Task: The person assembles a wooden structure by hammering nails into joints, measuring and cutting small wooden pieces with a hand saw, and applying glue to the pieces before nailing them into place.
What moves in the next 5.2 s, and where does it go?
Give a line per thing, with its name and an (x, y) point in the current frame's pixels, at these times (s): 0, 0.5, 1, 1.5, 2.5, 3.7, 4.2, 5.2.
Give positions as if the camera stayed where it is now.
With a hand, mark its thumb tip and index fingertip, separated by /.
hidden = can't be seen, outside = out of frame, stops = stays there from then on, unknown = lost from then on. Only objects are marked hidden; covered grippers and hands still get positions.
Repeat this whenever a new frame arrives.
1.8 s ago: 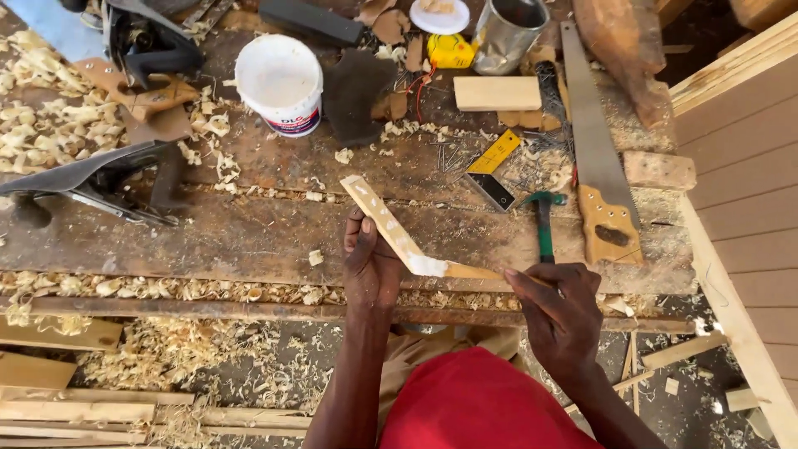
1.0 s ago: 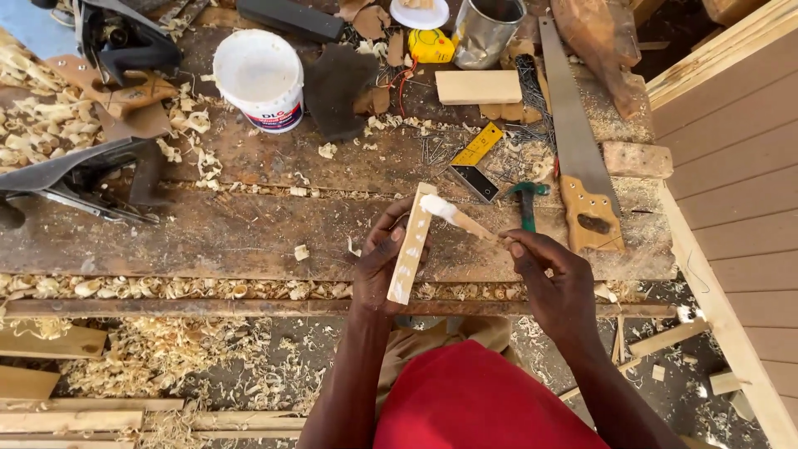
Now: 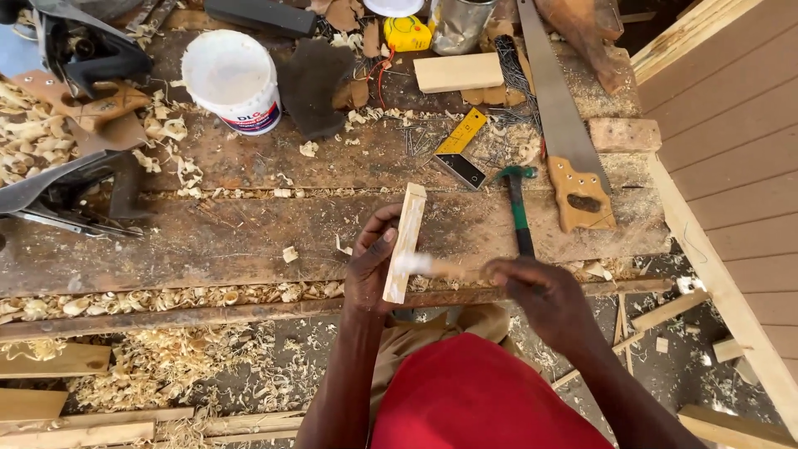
small pale wooden trim strip: (404, 243) (409, 247) (417, 244) (419, 246) (440, 258) (446, 244) (442, 239) (414, 241)
wooden glue stick: (446, 268) (466, 228) (464, 253) (457, 294) (493, 241) (478, 236) (475, 231) (455, 247)
left hand: (393, 231)/(403, 208) (395, 234)/(406, 213) (405, 231)/(416, 209) (408, 231)/(417, 212) (431, 257)/(428, 229) (440, 250)/(434, 227) (434, 244)/(429, 221) (398, 236)/(398, 211)
right hand: (502, 276)/(485, 262) (512, 258)/(500, 245) (514, 275)/(498, 260) (506, 302)/(495, 286) (561, 268)/(551, 255) (525, 271)/(519, 250) (521, 264)/(514, 245) (506, 260)/(494, 248)

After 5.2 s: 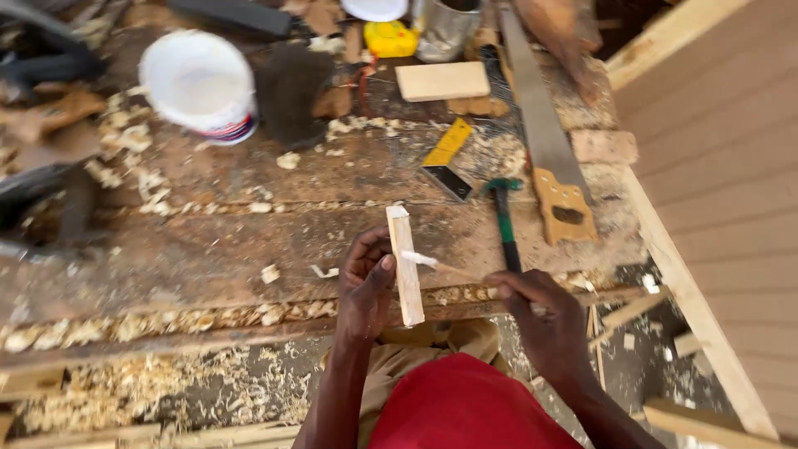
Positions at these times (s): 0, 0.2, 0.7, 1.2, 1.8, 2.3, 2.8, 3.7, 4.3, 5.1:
small pale wooden trim strip: (405, 266) (379, 279) (349, 310) (586, 266) (748, 263) (760, 125) outside outside outside outside
wooden glue stick: (446, 268) (395, 169) (215, 91) hidden hidden hidden hidden hidden hidden hidden
green claw hammer: (506, 224) (506, 224) (563, 233) (624, 242) outside outside outside outside outside outside
wooden framed headboard panel: (721, 193) (721, 193) (721, 193) (721, 193) (721, 193) (721, 193) (721, 193) (721, 193) (721, 193) outside
left hand: (390, 260)/(389, 233) (359, 275)/(350, 245) (344, 313)/(342, 296) (582, 260)/(601, 249) (750, 253)/(737, 244) (760, 113)/(744, 113) outside outside outside outside
right hand: (502, 286)/(489, 273) (463, 201)/(440, 178) (419, 190)/(426, 162) (621, 291)/(620, 292) outside outside outside outside outside outside

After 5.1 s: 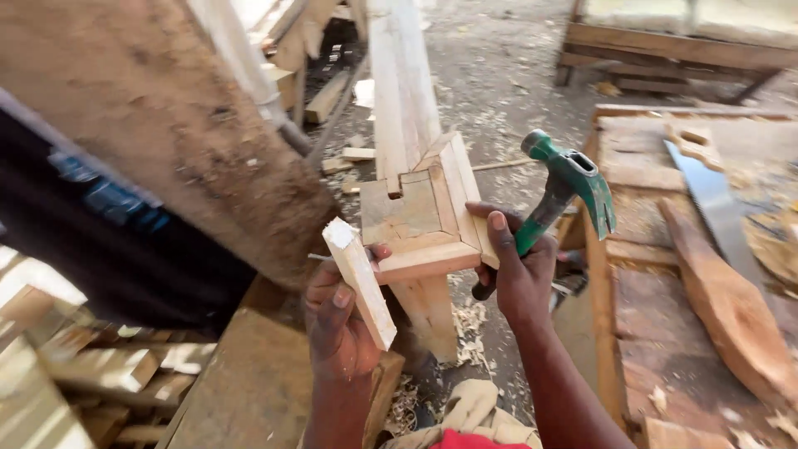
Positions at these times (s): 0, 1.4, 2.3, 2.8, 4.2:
small pale wooden trim strip: (360, 283) (702, 185) (672, 241) (628, 247) (646, 277)
green claw hammer: (544, 212) (730, 284) outside (720, 201) (723, 352)
wooden framed headboard panel: (409, 131) (581, 71) (538, 58) (538, 58) (604, 65)
left hand: (348, 295)/(364, 268) (718, 166)/(734, 157) (664, 246)/(694, 209) (679, 259)/(698, 216) (582, 296)/(705, 261)
right hand: (495, 218)/(470, 214) (703, 255)/(674, 237) (754, 265)/(794, 251) (702, 226)/(711, 255) (679, 305)/(678, 290)

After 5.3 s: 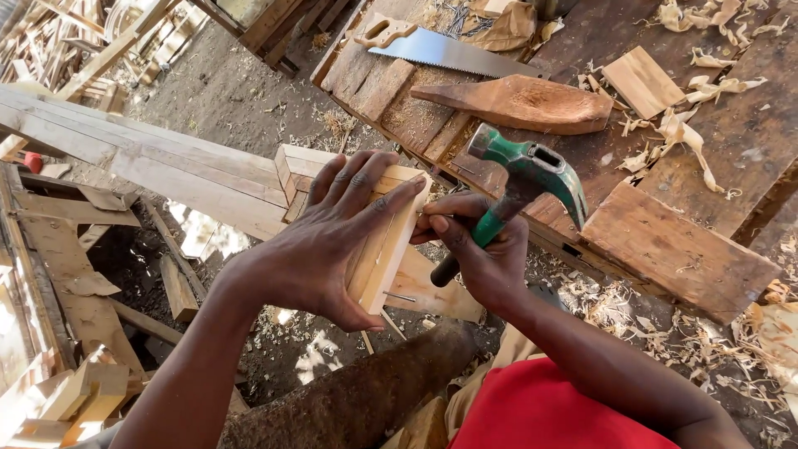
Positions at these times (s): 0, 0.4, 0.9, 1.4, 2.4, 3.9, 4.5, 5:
small pale wooden trim strip: (394, 247) (397, 246) (393, 244) (409, 215) (474, 79) (492, 37) (503, 33) (509, 24)
green claw hammer: (499, 215) (500, 215) (497, 219) (505, 190) (557, 50) (569, 12) (578, 15) (580, 8)
wooden framed headboard panel: (175, 175) (179, 166) (190, 167) (210, 149) (312, 71) (313, 6) outside outside
left hand: (389, 340)/(413, 183) (392, 343)/(417, 178) (393, 342)/(413, 179) (402, 307)/(427, 152) (463, 149)/(499, 28) (483, 82)/(485, 6) (487, 80)/(480, 55) (494, 68)/(489, 46)
right hand: (439, 222)/(431, 211) (440, 221)/(428, 211) (438, 220)/(429, 210) (451, 191)/(439, 182) (509, 55)/(498, 52) (519, 10)/(511, 14) (536, 11)/(527, 6) (542, 4)/(532, 2)

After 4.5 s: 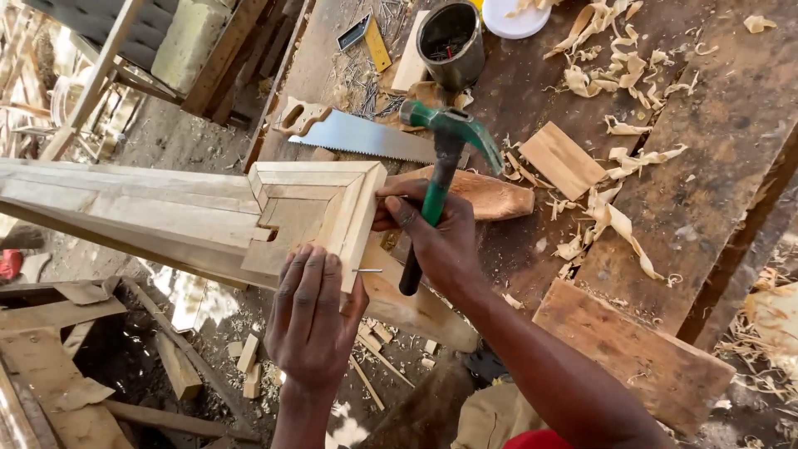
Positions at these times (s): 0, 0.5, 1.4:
small pale wooden trim strip: (360, 227) (362, 219) (370, 208)
wooden framed headboard panel: (168, 218) (173, 193) (195, 156)
left hand: (359, 270)/(337, 262) (360, 262)/(343, 254) (371, 242)/(354, 221)
right hand: (388, 201)/(379, 192) (392, 193)/(384, 187) (396, 187)/(389, 178)

